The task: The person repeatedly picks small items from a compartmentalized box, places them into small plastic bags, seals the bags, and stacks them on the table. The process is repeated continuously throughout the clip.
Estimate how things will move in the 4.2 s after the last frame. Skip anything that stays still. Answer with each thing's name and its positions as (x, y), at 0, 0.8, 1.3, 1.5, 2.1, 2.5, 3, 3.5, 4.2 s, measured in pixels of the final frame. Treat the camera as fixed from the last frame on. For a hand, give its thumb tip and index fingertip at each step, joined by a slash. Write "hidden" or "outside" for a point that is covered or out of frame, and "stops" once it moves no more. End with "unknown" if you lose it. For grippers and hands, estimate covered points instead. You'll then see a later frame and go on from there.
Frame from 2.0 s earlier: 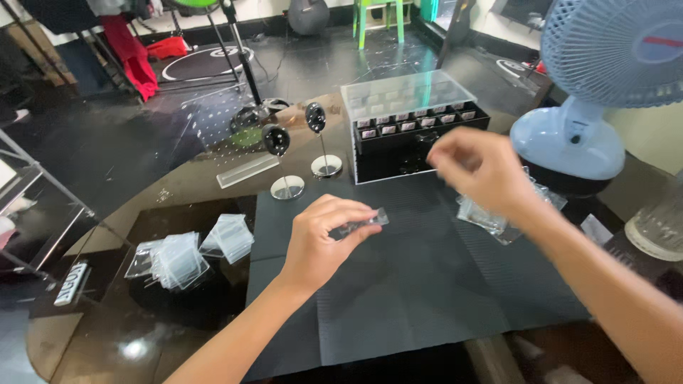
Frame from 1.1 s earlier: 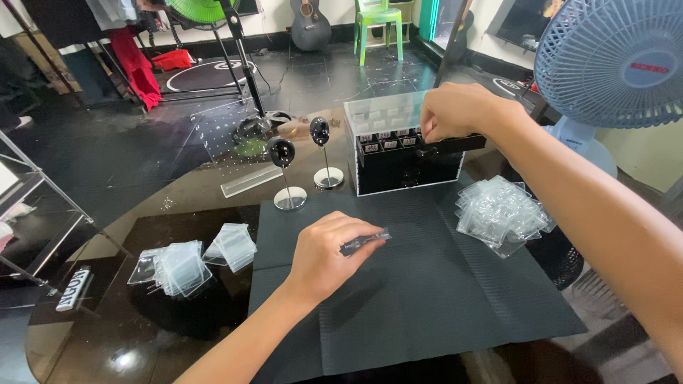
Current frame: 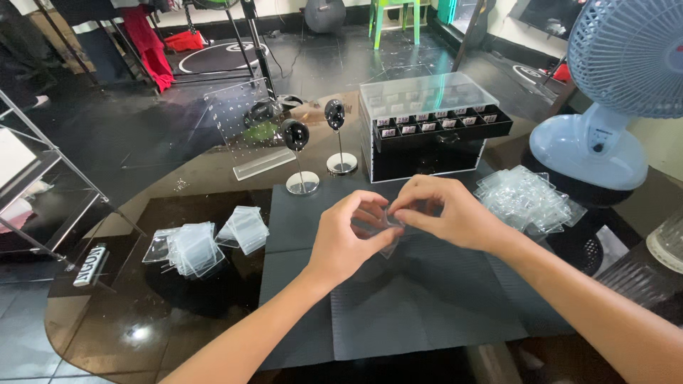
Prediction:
small clear zip bag: (388, 229) (396, 238) (395, 235) (396, 236) (393, 233) (395, 238) (396, 233) (396, 236) (397, 241)
left hand: (401, 231)/(386, 208) (389, 214)/(386, 209) (392, 222)/(391, 218) (390, 223)/(392, 221) (387, 218)/(387, 215) (395, 228)/(391, 224) (392, 219)/(392, 215) (386, 220)/(389, 216) (389, 224)/(391, 219)
right hand: (400, 217)/(390, 212) (400, 218)/(393, 214) (400, 224)/(394, 224) (399, 223)/(395, 226) (401, 218)/(398, 220) (399, 226)/(396, 230) (405, 218)/(401, 221) (403, 219)/(398, 218) (400, 226)/(395, 223)

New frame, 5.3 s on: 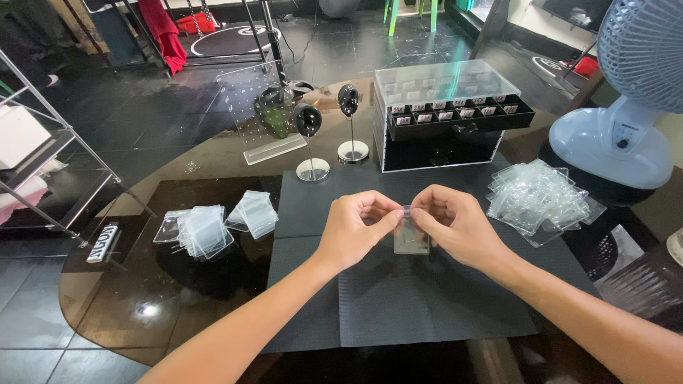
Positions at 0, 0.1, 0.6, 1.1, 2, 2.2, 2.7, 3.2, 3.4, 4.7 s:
small clear zip bag: (411, 231) (413, 230) (419, 222) (520, 193) hidden hidden hidden hidden hidden hidden
small clear zip bag: hidden hidden hidden hidden (253, 209) (262, 193) (399, 218) (402, 246) (402, 251) (394, 224)
left hand: (398, 215)/(401, 211) (401, 215)/(404, 210) (403, 209)/(405, 202) (269, 205)/(257, 193) (264, 208)/(257, 196) (264, 179)/(261, 187) (398, 210)/(394, 209) (410, 231)/(408, 228) (414, 235)/(397, 230) (412, 236)/(407, 209)
right hand: (413, 217)/(409, 216) (416, 214)/(412, 214) (429, 200)/(427, 206) (513, 176)/(517, 187) (489, 222)/(506, 228) (466, 228)/(480, 233) (413, 221)/(408, 220) (414, 232)/(408, 239) (415, 235)/(409, 236) (474, 116)/(470, 116)

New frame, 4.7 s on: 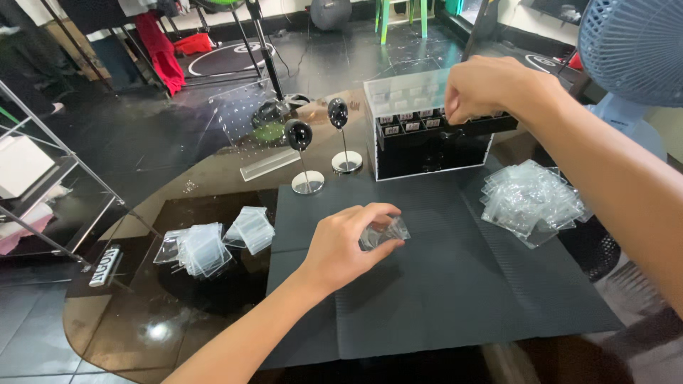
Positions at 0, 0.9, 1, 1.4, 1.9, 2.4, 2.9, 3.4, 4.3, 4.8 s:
small clear zip bag: (383, 231) (382, 231) (385, 232) (385, 229) (407, 244) (407, 244) (401, 237) (396, 242) (398, 242) (403, 245)
left hand: (401, 242)/(395, 216) (399, 245)/(390, 208) (402, 248)/(393, 212) (405, 242)/(385, 201) (395, 231)/(396, 223) (393, 228)/(396, 227) (390, 221)/(393, 221) (392, 227)/(393, 222) (394, 226)/(396, 224) (394, 230)/(400, 227)
right hand: (457, 121)/(453, 121) (413, 213)/(404, 210) (411, 224)/(404, 222) (409, 210)/(401, 208) (406, 227)/(402, 230) (402, 226)/(401, 229) (408, 222)/(402, 227) stops

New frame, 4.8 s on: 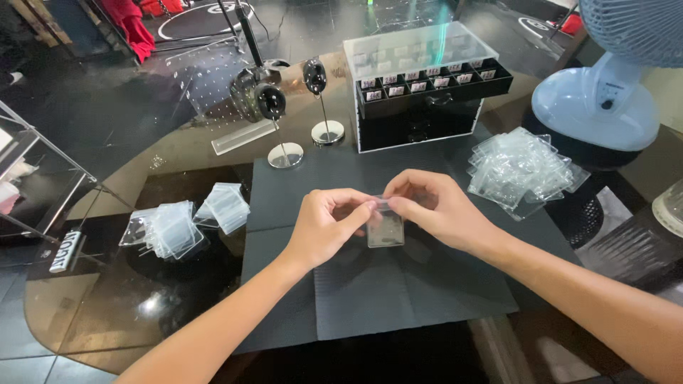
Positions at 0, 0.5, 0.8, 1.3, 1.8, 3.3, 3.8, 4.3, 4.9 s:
small clear zip bag: (385, 223) (392, 224) (391, 222) (391, 225) (382, 220) (384, 217) (453, 147) (516, 148) hidden
left hand: (376, 208)/(382, 204) (377, 209)/(381, 201) (379, 210)/(379, 192) (377, 212)/(382, 200) (375, 202)/(377, 196) (373, 205)/(376, 198) (317, 174)/(318, 181) (241, 210)/(225, 198) (232, 207)/(225, 191)
right hand: (391, 200)/(383, 200) (391, 203)/(390, 207) (395, 201)/(395, 211) (390, 207)/(387, 208) (389, 201)/(382, 203) (395, 198)/(387, 193) (465, 130)/(459, 130) (519, 146)/(524, 129) (462, 156)/(461, 154)

